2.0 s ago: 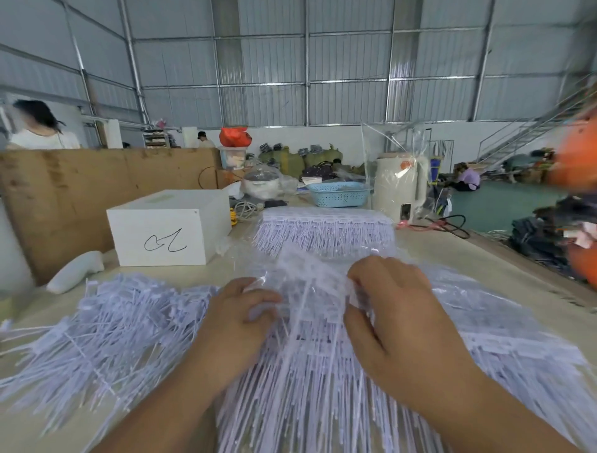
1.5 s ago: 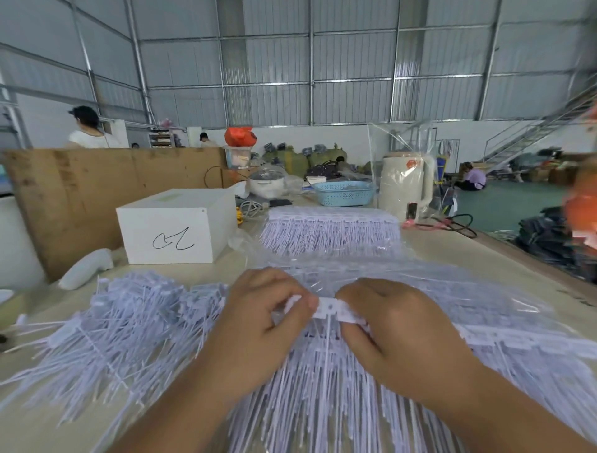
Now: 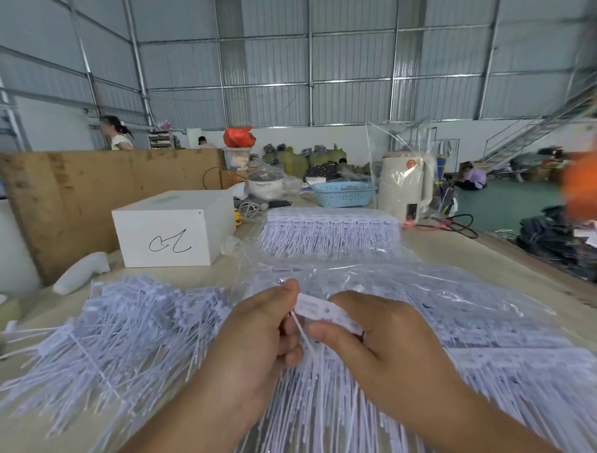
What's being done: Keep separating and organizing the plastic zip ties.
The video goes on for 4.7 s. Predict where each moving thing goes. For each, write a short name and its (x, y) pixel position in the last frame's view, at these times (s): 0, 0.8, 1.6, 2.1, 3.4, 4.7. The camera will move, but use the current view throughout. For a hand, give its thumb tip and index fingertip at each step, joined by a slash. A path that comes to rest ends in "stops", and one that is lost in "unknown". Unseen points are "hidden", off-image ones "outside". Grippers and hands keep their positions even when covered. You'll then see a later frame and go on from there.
strip of white zip ties: (326, 314) (320, 321) (329, 331) (339, 291) (328, 327) (332, 335)
left hand: (298, 280)/(287, 322) (312, 296)/(318, 318) (326, 309)/(327, 338) (283, 292)/(304, 309) (332, 319)/(331, 321) (353, 298)/(355, 324)
right hand: (311, 318)/(327, 326) (311, 336)/(318, 335) (307, 344)/(312, 338) (324, 296)/(357, 331) (328, 344)/(352, 340) (336, 323)/(332, 303)

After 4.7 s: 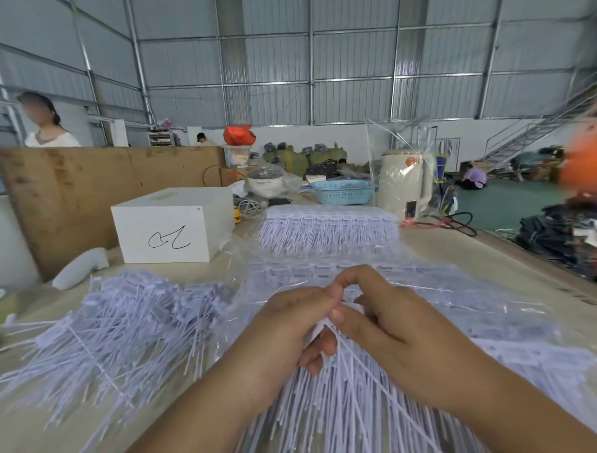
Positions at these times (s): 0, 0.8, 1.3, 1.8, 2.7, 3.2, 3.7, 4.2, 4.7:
strip of white zip ties: (328, 327) (324, 282) (311, 276) (230, 263) (326, 329) (325, 317) (332, 303) (318, 301) (284, 271)
left hand: (349, 290)/(351, 317) (319, 260)/(320, 278) (291, 248)/(296, 264) (218, 236)/(229, 243) (333, 280)/(349, 305) (338, 296)/(333, 301) (325, 278)/(334, 293) (317, 285)/(315, 287) (267, 254)/(272, 260)
right hand: (332, 315)/(328, 296) (324, 287)/(359, 314) (311, 274)/(343, 308) (349, 256)/(386, 298) (328, 312)/(319, 271) (331, 322)/(365, 339) (321, 324)/(316, 276) (325, 310)/(367, 326) (358, 250)/(386, 291)

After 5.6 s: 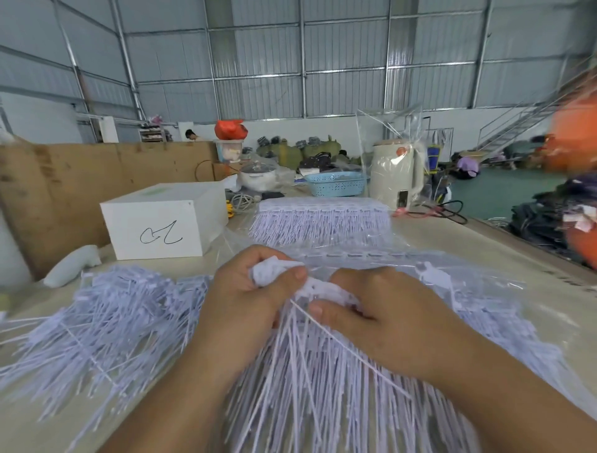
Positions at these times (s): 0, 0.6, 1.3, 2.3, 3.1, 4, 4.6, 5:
strip of white zip ties: (308, 290) (302, 295) (287, 274) (299, 284) (286, 300) (303, 308) (298, 303) (272, 287)
left hand: (307, 269)/(299, 273) (309, 275)/(296, 278) (274, 252)/(273, 272) (296, 259)/(292, 267) (295, 272)/(278, 260) (306, 281)/(293, 267) (303, 276)/(293, 263) (270, 260)/(271, 250)
right hand: (310, 301)/(341, 309) (320, 305)/(352, 322) (335, 245)/(348, 288) (315, 287)/(319, 280) (321, 279)/(328, 279) (310, 309)/(341, 328) (314, 298)/(344, 320) (335, 262)/(339, 259)

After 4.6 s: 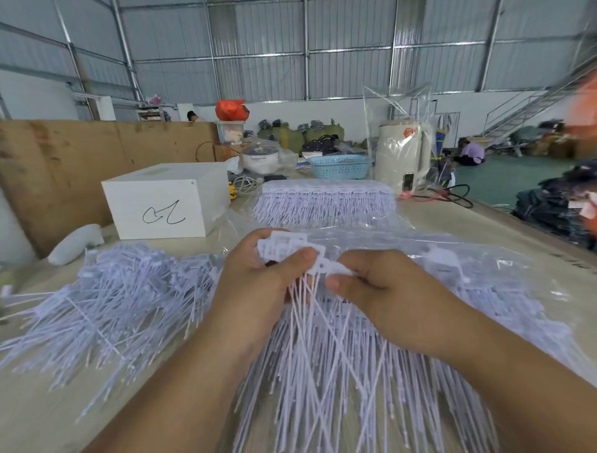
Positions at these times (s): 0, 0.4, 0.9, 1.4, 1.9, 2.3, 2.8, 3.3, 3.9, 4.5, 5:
strip of white zip ties: (308, 278) (280, 263) (304, 277) (282, 254) (303, 277) (306, 279) (324, 272) (334, 257) (210, 210) (207, 268) (207, 268)
left hand: (312, 252)/(302, 239) (279, 236)/(280, 226) (316, 252)/(307, 238) (282, 228)/(278, 218) (316, 256)/(312, 242) (300, 237)/(305, 244) (321, 228)/(298, 221) (345, 317)/(361, 251) (218, 241)/(211, 249) (307, 273)/(295, 292) (289, 279)/(261, 298)
right hand: (324, 274)/(354, 295) (347, 237)/(351, 234) (317, 279)/(313, 247) (364, 214)/(355, 226) (317, 261)/(299, 246) (302, 270)/(290, 258) (326, 255)/(320, 238) (337, 243)/(329, 227) (303, 312)/(301, 326) (320, 300)/(314, 285) (316, 303)/(314, 284)

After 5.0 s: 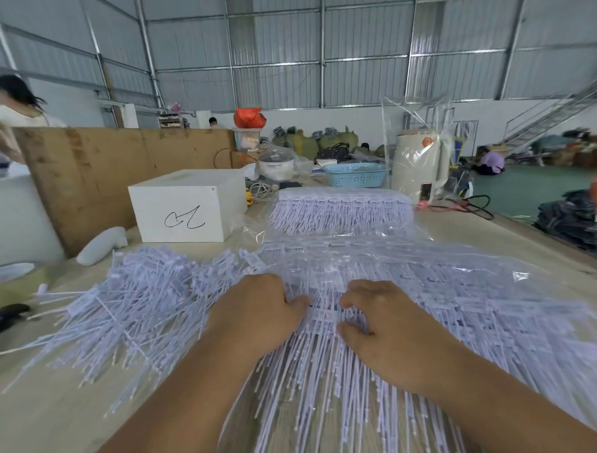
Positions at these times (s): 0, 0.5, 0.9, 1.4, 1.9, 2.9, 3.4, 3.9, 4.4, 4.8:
strip of white zip ties: hidden hidden hidden hidden hidden hidden hidden (323, 272) (330, 278) (337, 285)
left hand: (308, 288)/(280, 306) (303, 283)/(290, 301) (320, 280)/(307, 300) (322, 303)/(302, 322) (301, 300)/(310, 292) (303, 293)/(283, 244) (303, 286)/(295, 253) (300, 281)/(293, 254) (286, 263)/(270, 261) (318, 294)/(310, 285)
right hand: (336, 314)/(333, 294) (321, 315)/(330, 277) (328, 318)/(329, 279) (337, 313)/(335, 266) (344, 297)/(345, 256) (341, 304)/(337, 274) (329, 308)/(339, 261) (330, 307)/(335, 258) (351, 305)/(338, 270) (326, 309)/(326, 280)

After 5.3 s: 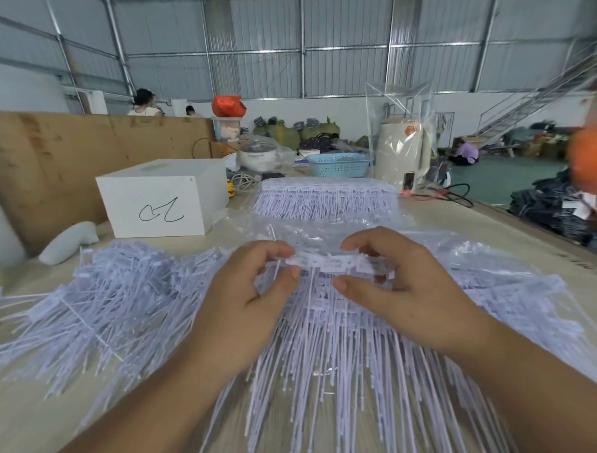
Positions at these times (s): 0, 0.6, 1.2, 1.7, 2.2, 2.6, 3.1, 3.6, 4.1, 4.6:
strip of white zip ties: (340, 265) (332, 285) (326, 307) (331, 303) (337, 306) (334, 311) (344, 313) (330, 283) (340, 307) (330, 308)
left hand: (294, 262)/(298, 251) (256, 262)/(269, 249) (293, 288)/(308, 302) (320, 284)/(328, 284) (313, 267)/(323, 277) (337, 324)/(338, 293) (333, 314)/(327, 315) (311, 275)/(308, 294) (338, 295)/(329, 324) (322, 298)/(332, 307)
right hand: (336, 280)/(339, 250) (344, 279)/(336, 248) (332, 317)/(331, 309) (304, 317)/(321, 322) (306, 318)/(301, 286) (314, 313)/(290, 257) (314, 325)/(298, 258) (318, 283)/(332, 303) (306, 320)/(299, 245) (321, 317)/(341, 331)

